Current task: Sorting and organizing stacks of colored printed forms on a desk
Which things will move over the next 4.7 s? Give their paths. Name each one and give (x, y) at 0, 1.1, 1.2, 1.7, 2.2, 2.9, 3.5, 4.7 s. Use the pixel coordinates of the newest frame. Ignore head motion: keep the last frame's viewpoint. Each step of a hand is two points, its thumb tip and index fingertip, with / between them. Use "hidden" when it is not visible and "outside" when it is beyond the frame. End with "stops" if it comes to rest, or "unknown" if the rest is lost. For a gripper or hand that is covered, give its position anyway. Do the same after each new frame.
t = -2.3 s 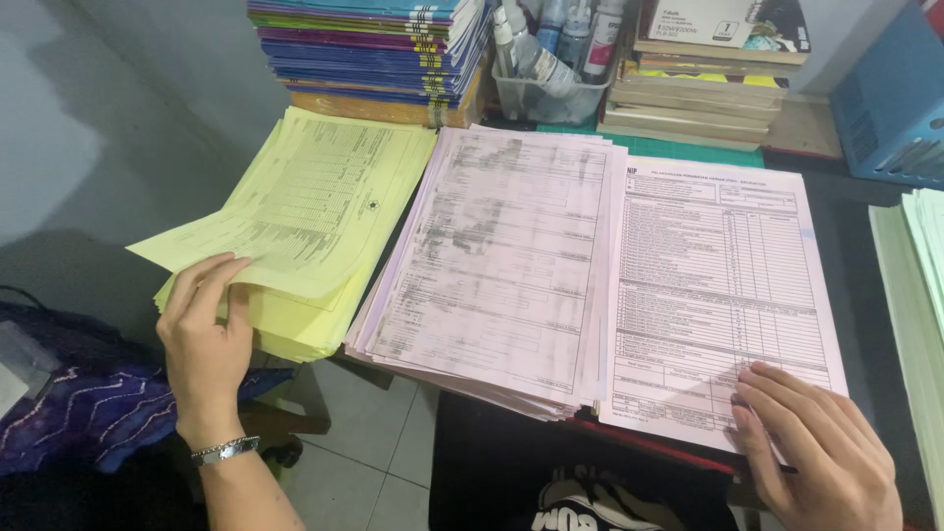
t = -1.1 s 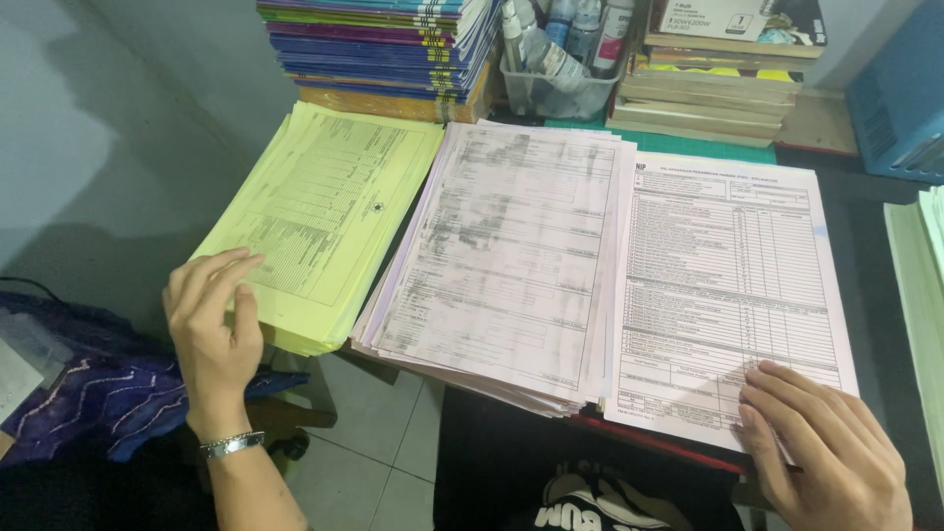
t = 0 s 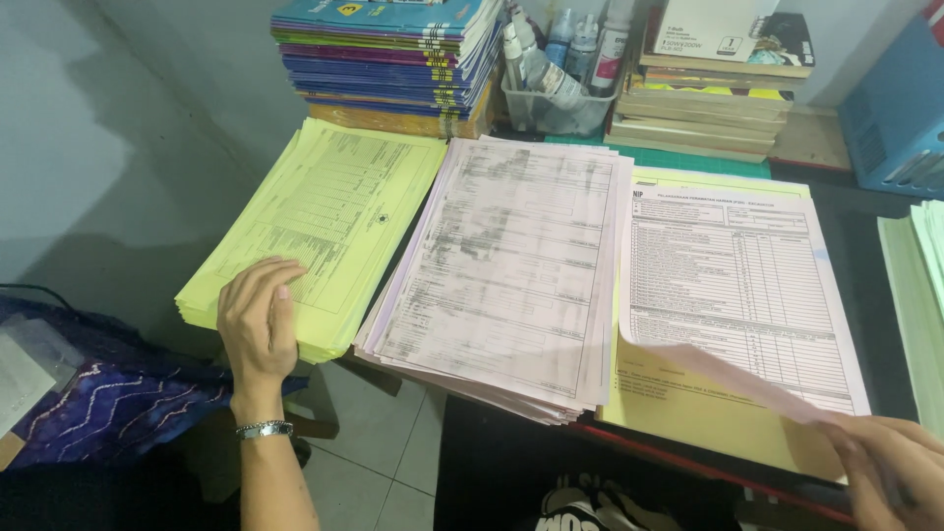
pink checklist form: (733, 313) (669, 312) (675, 314) (520, 242) (515, 258) (499, 258) stops
yellow form with company letterhead: (708, 406) (708, 406) (708, 406) (708, 406) (708, 406) (708, 406) (708, 406) (723, 298)
left hand: (283, 288)/(305, 270) (589, 420)/(610, 412) (593, 406)/(598, 404) (437, 335)/(434, 316) (435, 352)/(442, 328) (440, 371)/(451, 348) (425, 373)/(442, 342) (455, 385)/(461, 337)
right hand: (831, 429)/(819, 417) (656, 465)/(648, 437) (651, 475)/(651, 438) (734, 428)/(736, 402) (730, 427)/(734, 402) (730, 420)/(727, 404) (729, 418)/(727, 402) (802, 443)/(776, 403)

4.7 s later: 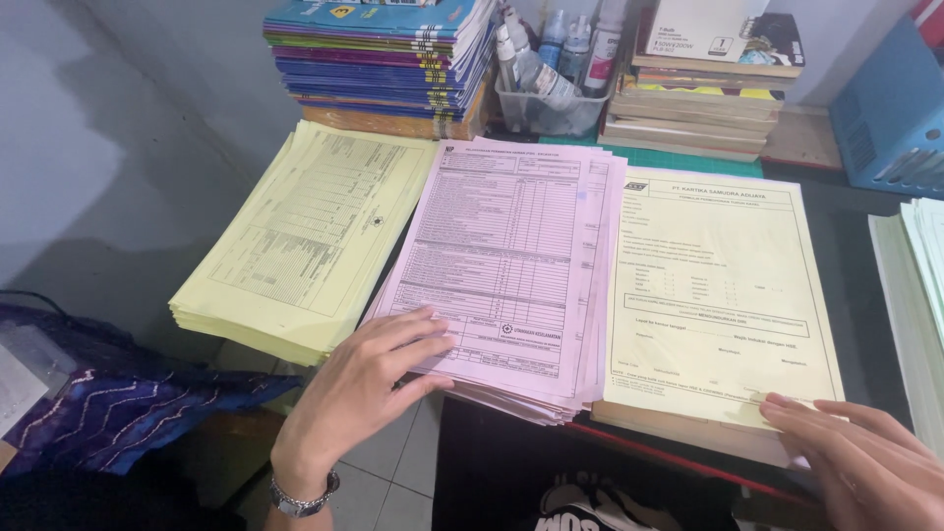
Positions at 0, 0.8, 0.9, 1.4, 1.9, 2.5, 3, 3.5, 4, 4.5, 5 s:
yellow form with company letterhead: (718, 299) (727, 306) (728, 308) (673, 334) (595, 324) (292, 220) (294, 221) (316, 220) (315, 222) (312, 228) (313, 231)
left hand: (448, 387)/(454, 339) (448, 388)/(452, 345) (449, 385)/(453, 341) (587, 429)/(623, 400) (492, 357)/(505, 340) (215, 263)/(206, 262) (203, 284)/(199, 273) (263, 298)/(276, 276) (257, 294)/(261, 275) (229, 329)/(282, 282) (252, 311)/(267, 278)
right hand: (796, 446)/(771, 405) (846, 438)/(832, 420) (816, 441)/(810, 418) (669, 473)/(670, 452) (711, 472)/(716, 404) (710, 460)/(717, 396) (711, 459)/(718, 400) (711, 456)/(716, 401) (711, 459)/(717, 401) (712, 456)/(719, 403) (728, 473)/(717, 395)

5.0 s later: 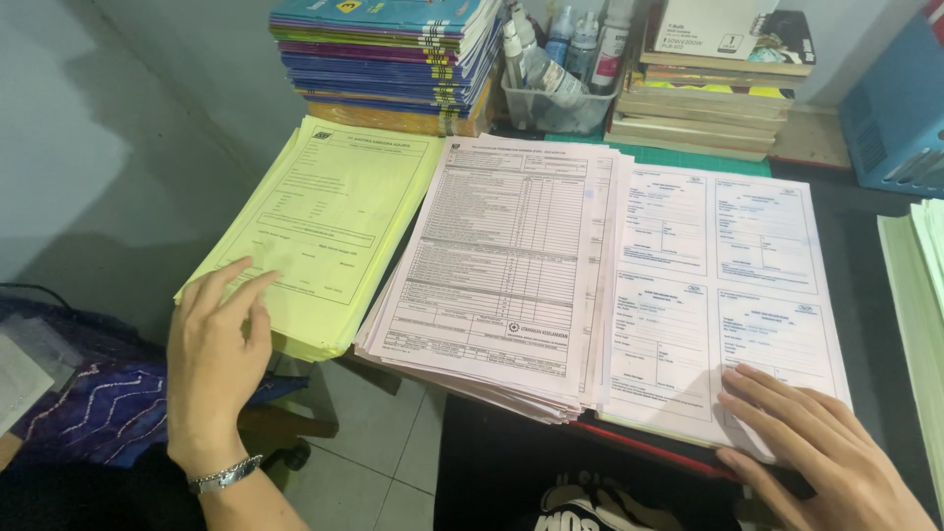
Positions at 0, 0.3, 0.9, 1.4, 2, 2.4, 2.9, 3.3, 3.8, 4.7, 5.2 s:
pink four-panel form: (712, 292) (714, 294) (722, 309) (731, 327) (729, 328) (732, 330) (735, 329) (732, 321) (727, 315) (710, 316) (697, 326)
yellow form with two ruled tables: hidden hidden hidden (693, 481) (721, 491) (731, 321) stops
left hand: (259, 305)/(273, 273) (288, 307)/(298, 288) (290, 301)/(297, 287) stops
right hand: (729, 471)/(718, 393) (795, 484)/(768, 416) (827, 497)/(808, 453) outside/(818, 472) outside/(810, 467) outside/(840, 471) outside/(880, 455) (912, 530)/(872, 450) (839, 469)/(859, 456) (739, 488)/(739, 438) (754, 485)/(725, 463)

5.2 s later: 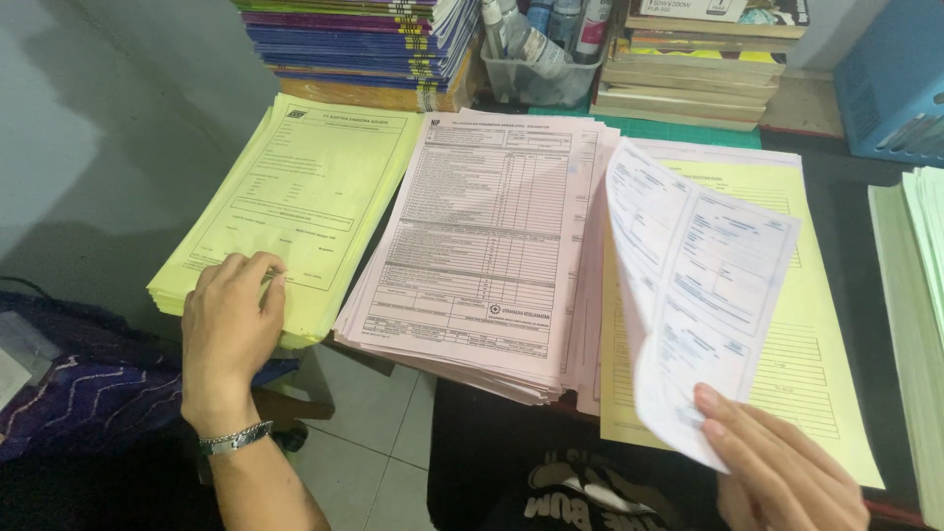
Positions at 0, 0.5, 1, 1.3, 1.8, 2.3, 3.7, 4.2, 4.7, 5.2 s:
pink four-panel form: (679, 295) (592, 290) (538, 279) (489, 238) (480, 228) stops
yellow form with two ruled tables: (789, 324) (789, 324) (789, 324) (789, 324) (789, 324) (703, 288) (710, 288) stops
left hand: (277, 285)/(279, 276) (510, 442)/(501, 364) (471, 357)/(483, 344) (429, 326)/(453, 311) (458, 362)/(472, 311) (458, 356)/(475, 314) (466, 378)/(465, 297) (451, 368)/(453, 290) stops
right hand: (732, 445)/(705, 426) (625, 451)/(616, 415) (668, 450)/(677, 377) (730, 456)/(737, 381) (713, 466)/(726, 375) (716, 461)/(728, 378) (728, 453)/(732, 382) (733, 448)/(735, 383) (746, 429)/(737, 391) (750, 424)/(738, 390)

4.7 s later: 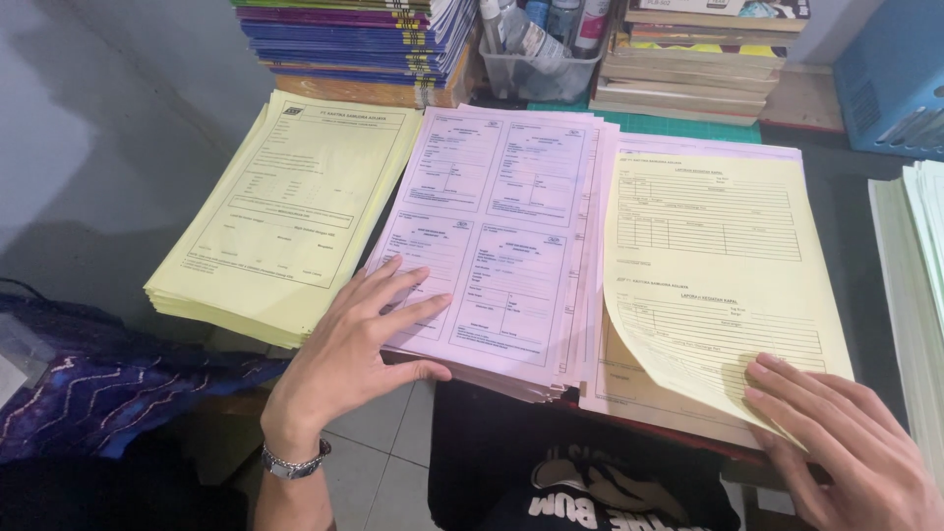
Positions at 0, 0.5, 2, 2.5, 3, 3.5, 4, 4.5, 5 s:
yellow form with two ruled tables: (717, 289) (716, 288) (483, 229) (237, 171) (317, 195) (299, 200) (299, 201) (295, 212) (295, 212)
pink form with two table sections: (649, 398) (649, 398) (649, 398) (649, 398) (649, 398) (649, 398) (649, 398) (711, 275) (728, 293)
left hand: (447, 379)/(448, 292) (447, 376)/(448, 296) (422, 310)/(433, 292) (185, 252)/(194, 242) (237, 289)/(262, 258) (213, 309)/(233, 270) (227, 287)/(254, 254) (713, 446)/(732, 412) (716, 435)/(730, 421)
right hand: (751, 431)/(741, 393) (755, 426)/(743, 392) (742, 418)/(753, 379) (739, 405)/(747, 376) (739, 399)/(744, 375) (736, 400)/(744, 375) (733, 406)/(745, 378) (736, 438)/(738, 373) (787, 470)/(760, 418)

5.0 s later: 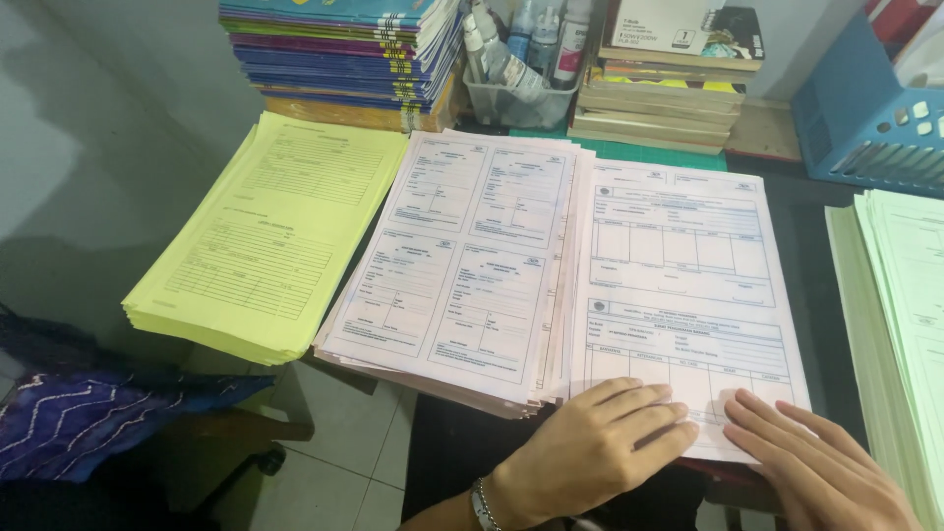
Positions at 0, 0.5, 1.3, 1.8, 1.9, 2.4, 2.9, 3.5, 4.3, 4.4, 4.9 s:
pink form with two table sections: (684, 307) (684, 322) (695, 333) (581, 302) (513, 269) (476, 262) (474, 271) stops
yellow form with emblem and sideways table: hidden (813, 354) (813, 354) (813, 354) (813, 354) (697, 337) (693, 340) (694, 336) (682, 390) (671, 386) (350, 248)
left hand: (678, 444)/(690, 430) (692, 415)/(680, 437) (703, 467)/(760, 441) (548, 379)/(559, 366) (463, 352)/(483, 333) (413, 349)/(444, 329) (462, 422)/(453, 351) (464, 413)/(450, 340) (634, 460)/(636, 459) (606, 433)/(612, 435) (294, 332)/(295, 326)
right hand: (747, 478)/(720, 427) (776, 503)/(739, 455) (763, 503)/(753, 466) (758, 453)/(753, 407) (751, 449)/(750, 409) (724, 468)/(739, 411) (721, 499)/(714, 419) (778, 449)/(769, 432) outside/(688, 479) (747, 522)/(743, 452) (729, 445)/(735, 420)

